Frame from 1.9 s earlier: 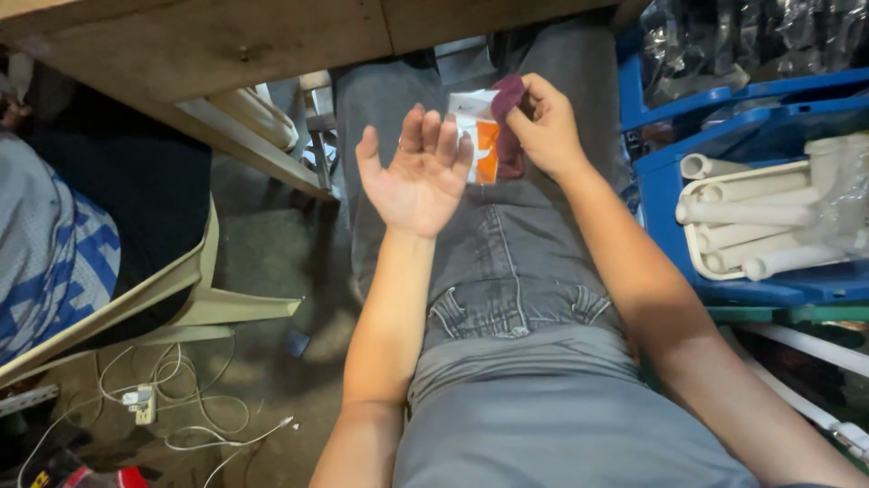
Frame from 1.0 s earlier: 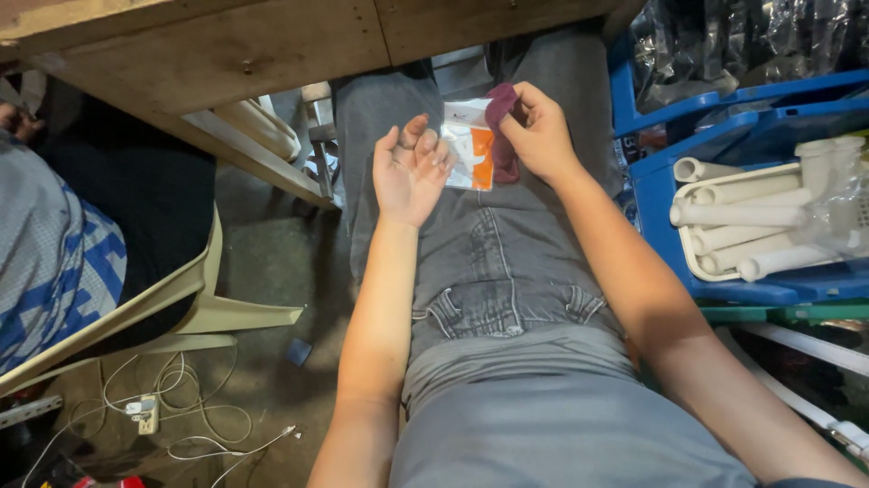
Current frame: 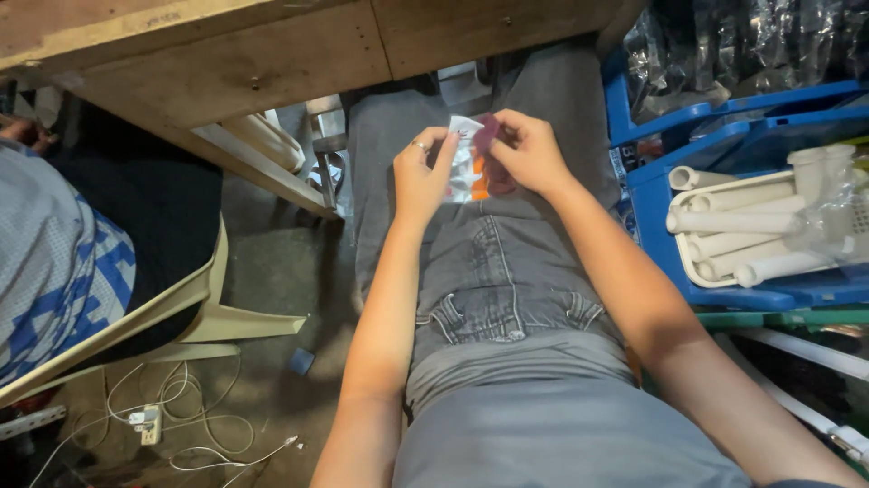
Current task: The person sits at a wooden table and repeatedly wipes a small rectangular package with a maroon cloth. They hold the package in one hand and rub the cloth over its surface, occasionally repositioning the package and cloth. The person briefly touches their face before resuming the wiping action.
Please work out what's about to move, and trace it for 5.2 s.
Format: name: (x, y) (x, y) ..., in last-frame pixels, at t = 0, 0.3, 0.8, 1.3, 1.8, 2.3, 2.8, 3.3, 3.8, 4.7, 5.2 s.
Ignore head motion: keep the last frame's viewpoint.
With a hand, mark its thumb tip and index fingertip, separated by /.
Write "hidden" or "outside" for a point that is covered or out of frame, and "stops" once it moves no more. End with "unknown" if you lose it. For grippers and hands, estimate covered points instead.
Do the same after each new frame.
left hand: (452, 135)/(450, 134) (460, 139)/(461, 139) (455, 142)/(455, 143) (452, 152)/(449, 159) (435, 149)/(433, 160) (455, 145)/(456, 154) (460, 146)/(462, 155) (460, 148)/(460, 160) (458, 150)/(459, 157) (460, 150)/(455, 156) (463, 146)/(466, 153)
right hand: (482, 143)/(480, 135) (488, 131)/(483, 136) (488, 139)/(489, 118) (492, 126)/(502, 131) (483, 143)/(483, 132) (486, 139)/(484, 144) (492, 137)/(486, 132) (502, 122)/(492, 140) (497, 139)/(488, 136) (495, 141)/(491, 141) (489, 141)/(486, 132)

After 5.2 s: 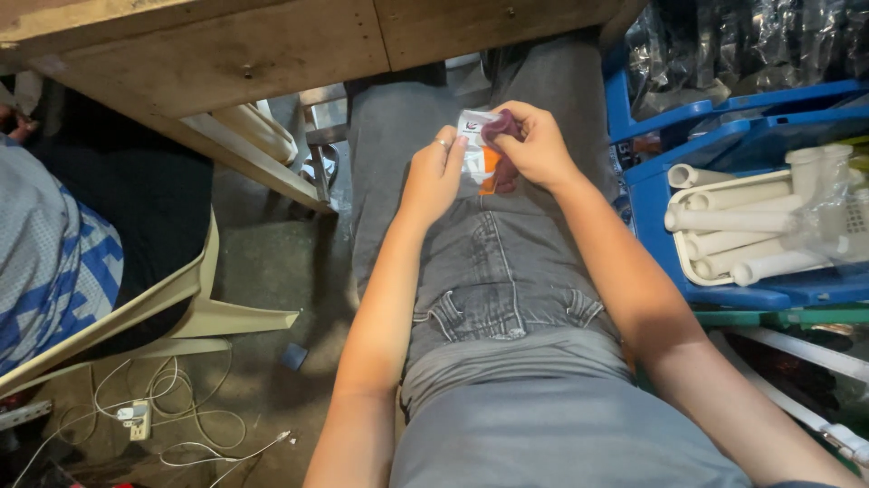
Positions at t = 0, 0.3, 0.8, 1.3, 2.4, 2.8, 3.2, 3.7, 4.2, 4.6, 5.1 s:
right hand: (488, 133)/(485, 124) (483, 137)/(482, 127) (492, 129)/(487, 128) (482, 141)/(481, 134) (486, 139)/(482, 138) (480, 144)/(483, 143) (483, 148)/(484, 144) stops

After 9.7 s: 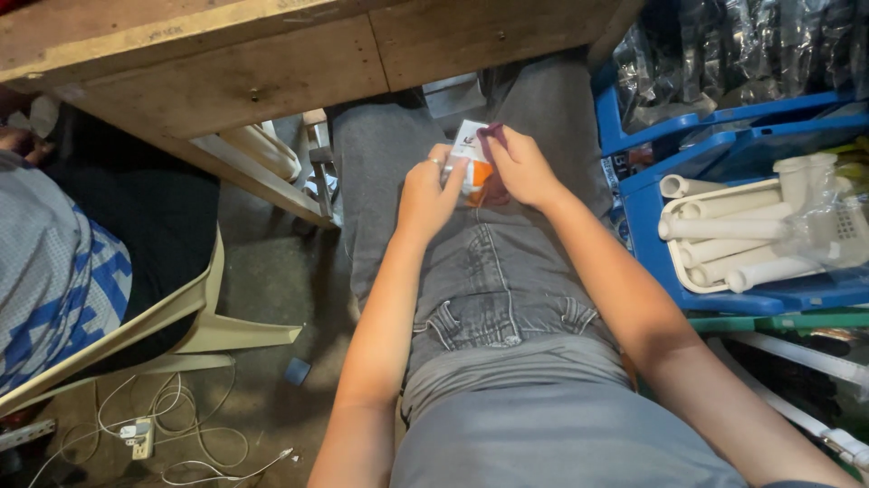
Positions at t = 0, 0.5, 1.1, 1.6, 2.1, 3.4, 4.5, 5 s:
left hand: (464, 162)/(456, 158) (445, 149)/(447, 146) (454, 152)/(454, 161) (455, 165)/(449, 175) (460, 164)/(468, 164) (449, 155)/(456, 149) (471, 162)/(476, 163) (461, 149)/(446, 141)

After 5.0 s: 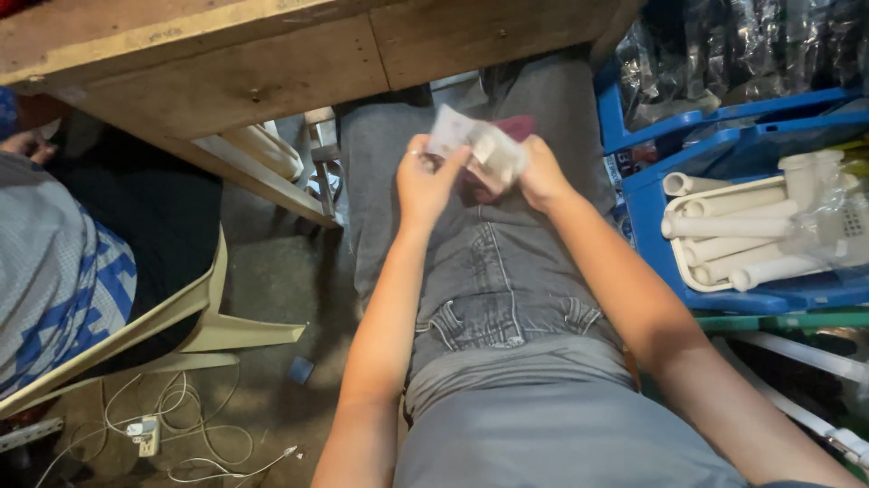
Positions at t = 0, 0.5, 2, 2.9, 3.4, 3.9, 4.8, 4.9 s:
small white and orange plastic package: (477, 146) (460, 158) (467, 165) (461, 162) (461, 162) (453, 126) (477, 121) (466, 113)
maroon cloth: (502, 149) (506, 142) (493, 153) (490, 155) (491, 153) (489, 157) (507, 122) (502, 121)
left hand: (462, 150)/(448, 141) (449, 153)/(417, 134) (471, 165)/(462, 131) (463, 160)/(457, 128) (459, 159)/(452, 127) (455, 154)/(434, 107) (482, 152)/(456, 87) (474, 144)/(444, 84)
right hand: (504, 142)/(490, 143) (520, 115)/(481, 128) (479, 149)/(473, 142) (478, 151)/(473, 149) (480, 146)/(474, 150) (496, 124)/(479, 132) (497, 91)/(482, 109) (492, 106)/(482, 115)

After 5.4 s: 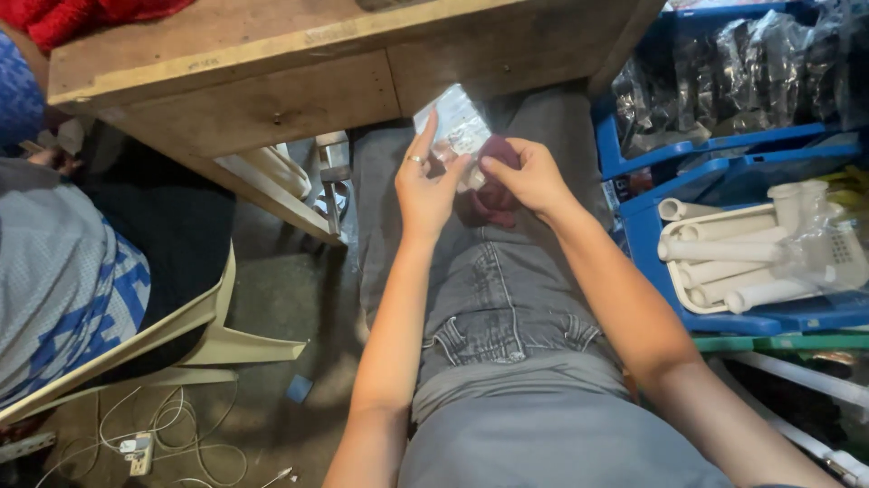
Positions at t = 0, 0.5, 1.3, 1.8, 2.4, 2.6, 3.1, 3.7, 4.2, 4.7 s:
small white and orange plastic package: (455, 133) (448, 141) (457, 145) (456, 144) (474, 148) (475, 143) (471, 147) (470, 148) (466, 156) (464, 164)
maroon cloth: (497, 178) (491, 181) (501, 179) (496, 180) (515, 180) (520, 175) (513, 178) (508, 182) (500, 184) (500, 188)
left hand: (469, 161)/(436, 114) (459, 161)/(419, 125) (453, 163)/(406, 129) (450, 161)/(415, 140) (498, 177)/(493, 154) (503, 175)/(503, 152) (501, 175)/(501, 162) (486, 171)/(483, 165) (472, 168)/(466, 163) (468, 171)/(461, 167)
right hand: (485, 163)/(481, 160) (482, 173)/(480, 165) (511, 146)/(498, 154) (494, 167)/(487, 157) (520, 149)/(503, 154) (527, 150)/(507, 147) (518, 153)/(501, 161) (502, 176)/(496, 166) (494, 177)/(491, 171) (493, 182)/(489, 175)

